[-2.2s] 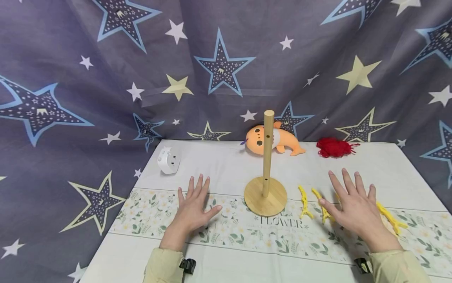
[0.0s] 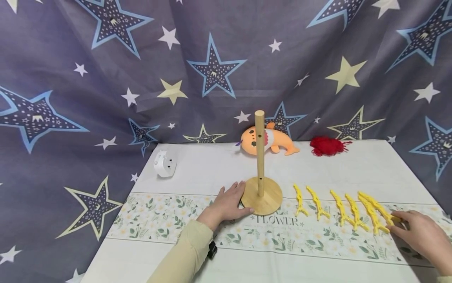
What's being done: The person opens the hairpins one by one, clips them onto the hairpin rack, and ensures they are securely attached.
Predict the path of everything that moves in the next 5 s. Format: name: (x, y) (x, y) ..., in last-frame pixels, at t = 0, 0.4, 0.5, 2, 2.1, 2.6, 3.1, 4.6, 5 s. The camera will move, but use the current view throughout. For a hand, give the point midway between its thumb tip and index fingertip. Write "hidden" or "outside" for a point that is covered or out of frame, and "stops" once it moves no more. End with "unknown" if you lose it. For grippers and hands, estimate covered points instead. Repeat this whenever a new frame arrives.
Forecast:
yellow hair clip: (376, 206) (375, 190) (367, 187) (277, 184) (276, 184) (267, 184) (264, 186) stops
right hand: (387, 222) (380, 201) (375, 198) (283, 185) (281, 185) (273, 185) (271, 185) (354, 201) (364, 212)

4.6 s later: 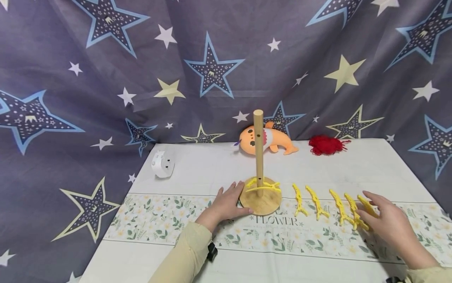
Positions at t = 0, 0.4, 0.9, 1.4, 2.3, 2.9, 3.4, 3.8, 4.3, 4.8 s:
yellow hair clip: (368, 207) (368, 207) (368, 207) (371, 208) (350, 185) (320, 178) (302, 180) (285, 181) (271, 181) (264, 183)
right hand: (353, 201) (363, 212) (367, 224) (375, 226) (356, 196) (330, 185) (309, 184) (292, 183) (277, 182) (270, 182)

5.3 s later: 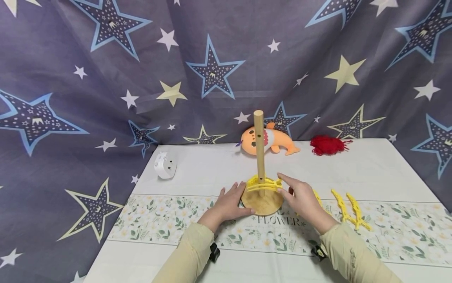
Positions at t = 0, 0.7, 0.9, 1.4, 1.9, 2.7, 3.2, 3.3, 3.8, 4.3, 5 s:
yellow hair clip: (357, 210) (357, 210) (357, 210) (357, 210) (357, 210) (359, 202) (337, 184) (331, 181) (310, 179) (287, 178) (269, 178)
right hand: (273, 181) (298, 187) (310, 192) (340, 204) (350, 221) (356, 217) (340, 195) (336, 193) (316, 187) (295, 184) (275, 180)

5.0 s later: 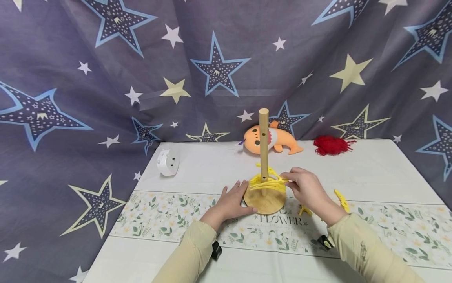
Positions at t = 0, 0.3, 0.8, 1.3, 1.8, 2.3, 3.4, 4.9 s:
yellow hair clip: (343, 200) (343, 200) (343, 200) (343, 200) (343, 200) (343, 200) (341, 195) (294, 174)
right hand: (278, 180) (276, 179) (277, 179) (298, 183) (322, 192) (337, 207) (344, 207) (305, 177)

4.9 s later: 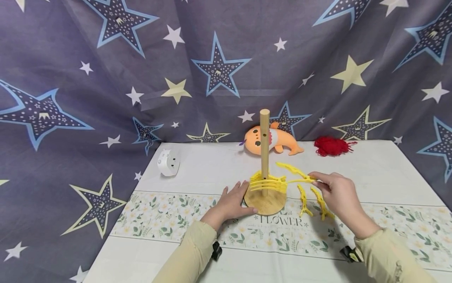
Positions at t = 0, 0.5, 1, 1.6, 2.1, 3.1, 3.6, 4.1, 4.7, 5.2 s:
yellow hair clip: (295, 175) (281, 172) (271, 174) stops
yellow hair clip: (321, 203) (321, 203) (321, 203) (321, 203) (321, 203) (321, 201) (321, 181) (309, 172) (280, 170) (269, 171)
right hand: (305, 178) (288, 174) (279, 175) (283, 173) (308, 185) (319, 215) (323, 188) (319, 176) (288, 171) (276, 170)

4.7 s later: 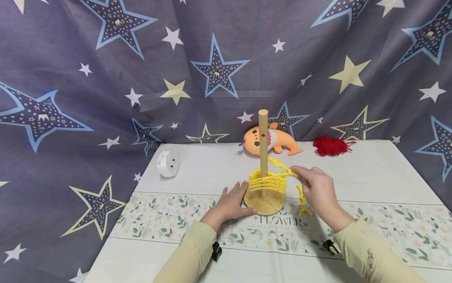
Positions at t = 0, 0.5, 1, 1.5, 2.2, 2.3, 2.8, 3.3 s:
yellow hair clip: (279, 170) (268, 171) stops
yellow hair clip: (303, 200) (303, 200) (303, 200) (303, 200) (302, 197) (302, 196) (309, 177) (304, 164)
right hand: (287, 171) (275, 170) (284, 169) (299, 195) (301, 211) (303, 210) (315, 184) (316, 168)

